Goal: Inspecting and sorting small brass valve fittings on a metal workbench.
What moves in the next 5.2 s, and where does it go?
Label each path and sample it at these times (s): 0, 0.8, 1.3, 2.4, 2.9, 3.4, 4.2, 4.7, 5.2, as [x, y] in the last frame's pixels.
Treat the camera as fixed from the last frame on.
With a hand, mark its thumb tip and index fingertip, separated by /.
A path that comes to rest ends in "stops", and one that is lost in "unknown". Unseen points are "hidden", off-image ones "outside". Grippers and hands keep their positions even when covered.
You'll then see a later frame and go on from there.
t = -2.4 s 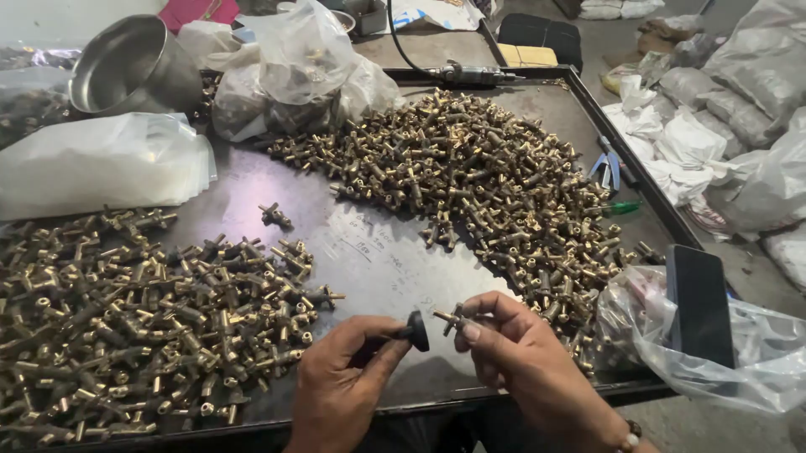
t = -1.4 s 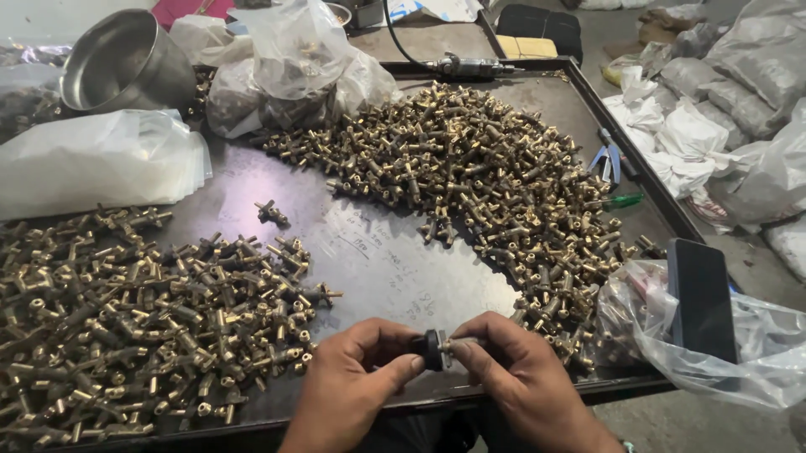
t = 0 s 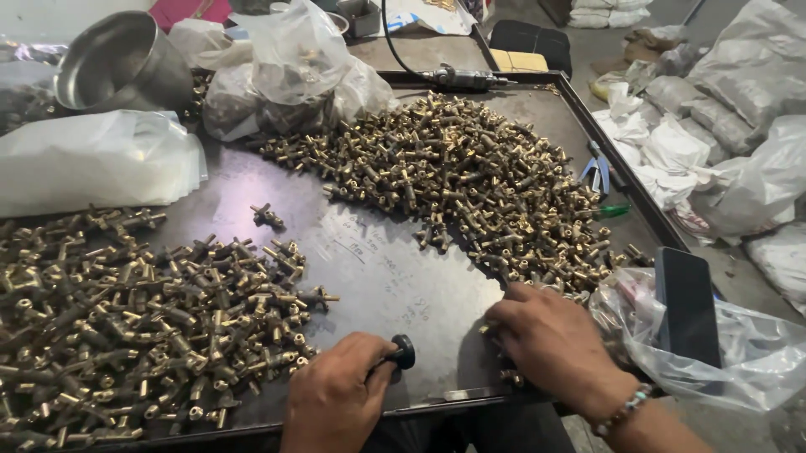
black round knob tool: [402, 351] [431, 347] [443, 362] [402, 342] [418, 357] [423, 348] [438, 364] [441, 355] [421, 348]
brass valve fitting: [491, 328] [460, 348] [464, 363] [475, 301] hidden hidden hidden hidden hidden
brass valve fitting: hidden hidden hidden hidden [488, 323] [466, 338] [459, 363] [465, 355] [388, 297]
left hand: [390, 366]/[389, 346] [416, 360]/[415, 340] [427, 371]/[428, 354] [389, 358]/[384, 338] [403, 369]/[399, 350] [409, 362]/[405, 350] [419, 363]/[422, 353] [425, 363]/[426, 344] [403, 363]/[402, 345]
right hand: [500, 336]/[491, 318] [462, 363]/[456, 348] [465, 377]/[459, 359] [485, 317]/[468, 310] [483, 334]/[488, 310] [482, 333]/[474, 325] [466, 378]/[462, 357] [467, 364]/[460, 351] [473, 296]/[450, 253]

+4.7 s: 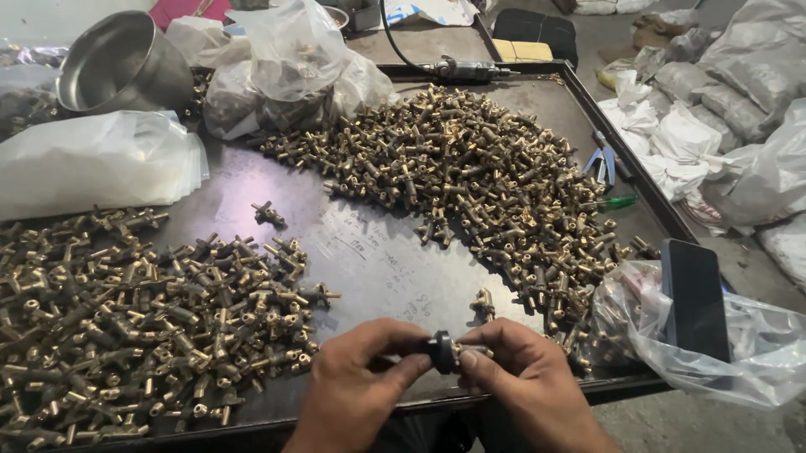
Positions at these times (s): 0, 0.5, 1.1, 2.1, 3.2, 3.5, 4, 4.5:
black round knob tool: [442, 352] [421, 344] [426, 355] [444, 368] [420, 349] [427, 358] [432, 369] [439, 376]
brass valve fitting: [467, 351] [388, 294] [367, 316] stops
brass valve fitting: hidden hidden [486, 304] [467, 364] [323, 296] hidden hidden hidden
brass valve fitting: hidden hidden hidden hidden hidden [517, 349] [481, 335] [487, 333]
left hand: [425, 361]/[427, 341] [404, 360]/[402, 342] [411, 366]/[407, 349] [427, 363]/[429, 356] [406, 357]/[408, 323] [421, 364]/[425, 342] [431, 371]/[432, 354] [437, 377]/[437, 367]
right hand: [469, 361]/[462, 348] [472, 293]/[449, 250] [497, 310]/[478, 297] [480, 377]/[466, 355] [459, 312]/[443, 253] [507, 361]/[511, 334] [482, 348]/[484, 325] [495, 345]/[490, 326]

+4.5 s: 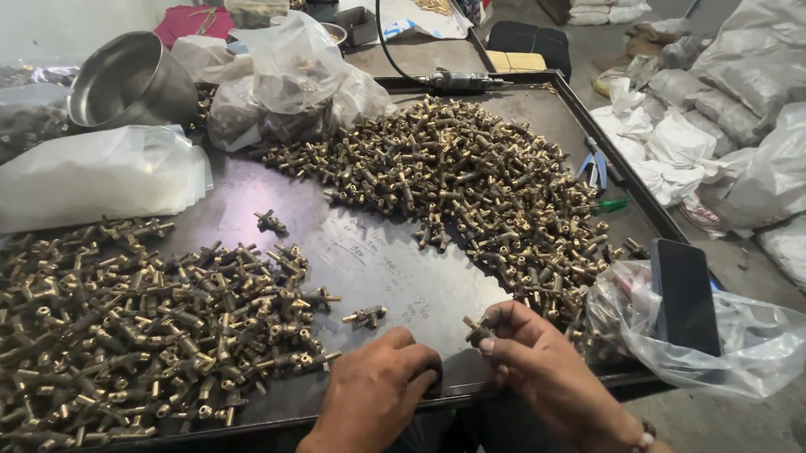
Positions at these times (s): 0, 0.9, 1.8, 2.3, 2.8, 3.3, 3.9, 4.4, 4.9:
black round knob tool: [435, 375] [447, 368] [422, 350] [421, 358] [423, 349] [437, 328] [417, 332] [427, 327] [396, 328]
brass valve fitting: [481, 332] [468, 367] [391, 283] hidden hidden hidden hidden hidden hidden
brass valve fitting: hidden hidden hidden hidden [484, 321] [466, 316] [440, 330] [449, 324] hidden
left hand: [433, 376]/[433, 366] [430, 365]/[434, 357] [404, 368]/[403, 351] [409, 370]/[404, 359] [410, 361]/[406, 346] [421, 341]/[418, 325] [396, 322]/[403, 328] [408, 344]/[409, 326] [385, 340]/[379, 320]
right hand: [489, 343]/[484, 325] [474, 374]/[465, 360] [453, 304]/[432, 270] [508, 373]/[508, 350] [475, 330]/[483, 318] [482, 312]/[473, 308] [450, 338]/[446, 323] [461, 312]/[454, 320] [474, 295]/[467, 269]

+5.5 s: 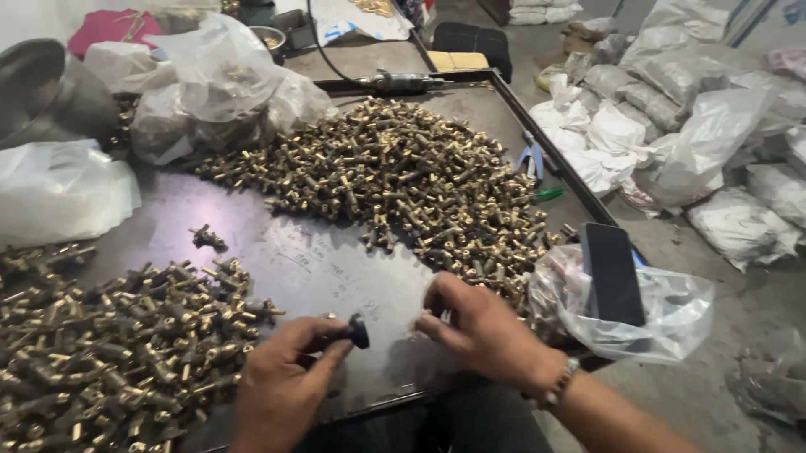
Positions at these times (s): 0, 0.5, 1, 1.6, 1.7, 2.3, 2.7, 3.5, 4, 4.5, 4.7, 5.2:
black round knob tool: [358, 331] [353, 310] [346, 320] [347, 328] [361, 323] [349, 338] [361, 334] [379, 334] [387, 334] [385, 360] [398, 348] [415, 343]
brass valve fitting: [435, 317] [386, 304] [378, 317] [378, 322] [383, 322] hidden hidden hidden hidden hidden hidden hidden
brass valve fitting: hidden hidden hidden hidden hidden hidden [479, 282] [415, 318] [413, 334] [410, 353] [421, 345] [431, 344]
left hand: [345, 344]/[341, 331] [340, 324]/[338, 308] [330, 330]/[329, 310] [331, 331]/[335, 325] [350, 335]/[344, 316] [333, 360]/[332, 337] [349, 347]/[343, 328] [363, 350]/[364, 332] [372, 348]/[372, 331] [367, 363]/[374, 357] [383, 358]/[383, 340] [394, 350]/[402, 339]
right hand: [423, 328]/[434, 309] [398, 305]/[387, 298] [391, 317]/[382, 309] [383, 329]/[377, 319] [388, 321]/[381, 316] [344, 358]/[335, 285] [478, 288]/[493, 280] [427, 337]/[421, 316] [427, 346]/[417, 328] [422, 360]/[416, 342] [432, 357]/[419, 345] [436, 349]/[424, 342]

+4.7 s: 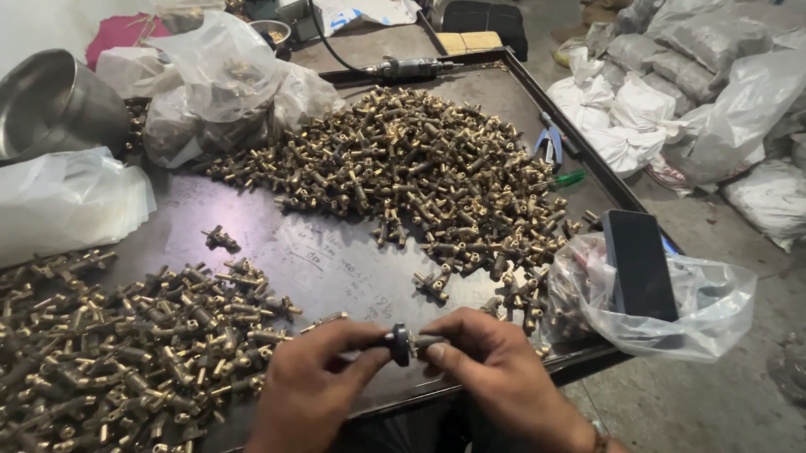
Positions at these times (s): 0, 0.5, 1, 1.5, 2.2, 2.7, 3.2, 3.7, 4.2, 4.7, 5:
black round knob tool: [399, 345] [411, 341] [399, 357] [410, 350] [388, 358] [396, 347] [392, 345] [396, 338] [405, 359] [419, 372] [408, 365]
brass valve fitting: [433, 286] [433, 286] [433, 286] [433, 286] [433, 286] [451, 303] [454, 309] [431, 322] [432, 356] [444, 364] [429, 360]
left hand: [384, 356]/[384, 337] [390, 349]/[398, 338] [383, 373]/[378, 357] [396, 366]/[394, 347] [376, 372]/[373, 358] [382, 363]/[378, 345] [379, 361]/[376, 343] [383, 355]/[381, 336] [390, 372]/[397, 356] [400, 389]/[403, 371] [393, 382]/[389, 363]
right hand: [434, 353]/[422, 341] [438, 345]/[426, 338] [435, 359]/[427, 346] [439, 350]/[429, 346] [437, 310]/[449, 289] [437, 315]/[438, 295] [456, 289]/[443, 283] [446, 324]/[431, 332] [441, 356]/[424, 366] [451, 349]/[450, 376] [440, 356]/[430, 368]

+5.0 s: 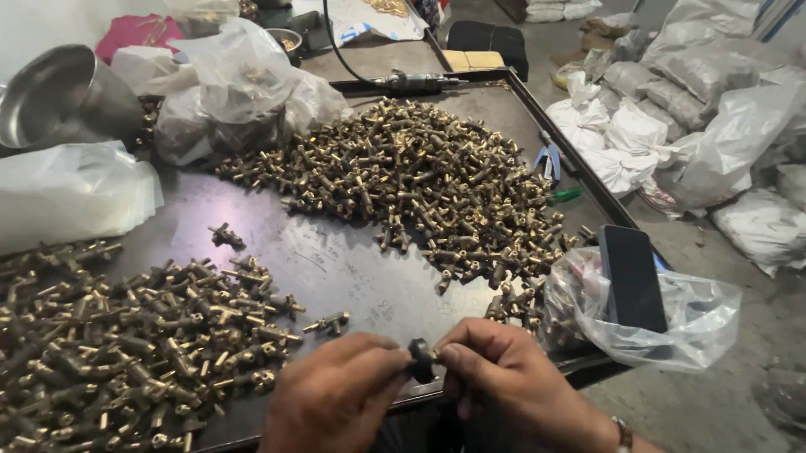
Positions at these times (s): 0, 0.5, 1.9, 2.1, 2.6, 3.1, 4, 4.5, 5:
black round knob tool: [421, 360] [429, 374] [401, 344] [402, 347] [402, 315] [393, 309] [395, 306] [414, 324] [420, 330]
brass valve fitting: [440, 357] [453, 368] [436, 341] [437, 343] [426, 308] [412, 306] [287, 270] stops
left hand: [406, 376]/[402, 357] [397, 395]/[410, 372] [389, 360]/[388, 345] [390, 363]/[389, 346] [388, 325]/[389, 308] [379, 315]/[385, 306] [388, 317]/[380, 305] [403, 337]/[400, 322] [408, 341]/[404, 328]
right hand: [451, 354]/[440, 366] [456, 353]/[464, 389] [451, 345]/[439, 333] [450, 347]/[438, 335] [432, 316]/[423, 306] [420, 316]/[414, 306] [454, 327]/[447, 293] [492, 327]/[495, 320] [478, 322]/[477, 291]

